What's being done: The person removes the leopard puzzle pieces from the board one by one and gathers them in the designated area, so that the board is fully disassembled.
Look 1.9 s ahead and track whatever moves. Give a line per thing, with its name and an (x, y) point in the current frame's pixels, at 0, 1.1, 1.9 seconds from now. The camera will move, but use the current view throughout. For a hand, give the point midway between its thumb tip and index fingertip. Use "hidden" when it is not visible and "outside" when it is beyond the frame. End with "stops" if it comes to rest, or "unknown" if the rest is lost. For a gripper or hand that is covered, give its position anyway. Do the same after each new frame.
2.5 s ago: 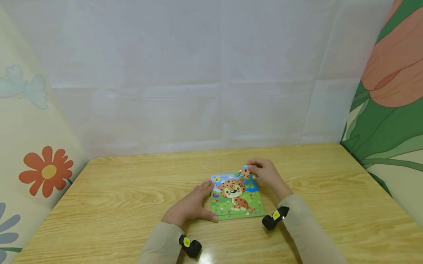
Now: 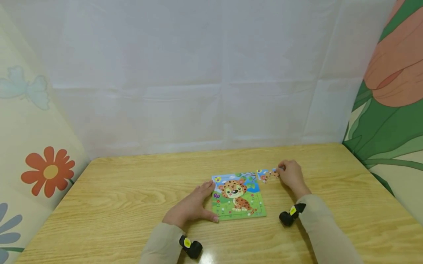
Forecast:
right hand: (263, 167) (255, 161) (234, 172)

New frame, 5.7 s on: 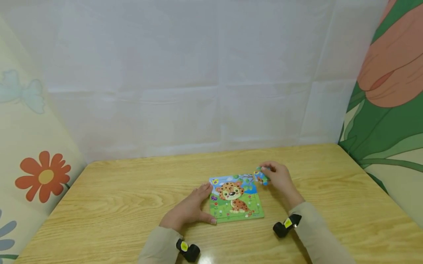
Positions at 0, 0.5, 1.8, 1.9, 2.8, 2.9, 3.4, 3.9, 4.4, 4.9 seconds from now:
puzzle piece with blue sky and green leaves: (262, 176) (276, 174) (292, 174) stops
right hand: (247, 166) (259, 164) (277, 165) (278, 165) (278, 162) (275, 159) (263, 158) (245, 164) (227, 172) (214, 184)

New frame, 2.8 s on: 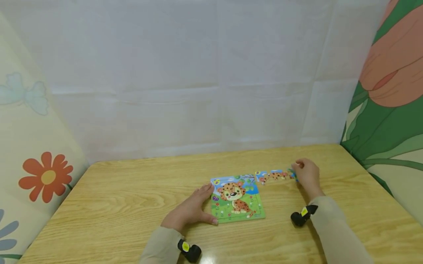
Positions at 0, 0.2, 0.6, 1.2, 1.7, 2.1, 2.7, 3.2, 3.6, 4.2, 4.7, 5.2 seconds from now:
right hand: (280, 162) (277, 160) (265, 158) (246, 164) (228, 172) (215, 184) (207, 193) (208, 197) (208, 197) (207, 195) stops

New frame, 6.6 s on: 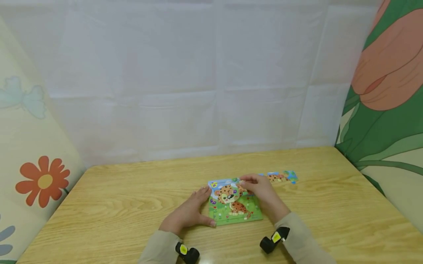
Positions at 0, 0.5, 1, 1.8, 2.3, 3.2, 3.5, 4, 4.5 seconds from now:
puzzle piece with purple butterfly and leopard cheek: (241, 191) (251, 189) (263, 188) (262, 191) (262, 192) (265, 193) stops
right hand: (226, 180) (240, 178) (249, 180) (250, 185) (251, 186) (247, 175) (241, 176) (230, 180) (220, 186)

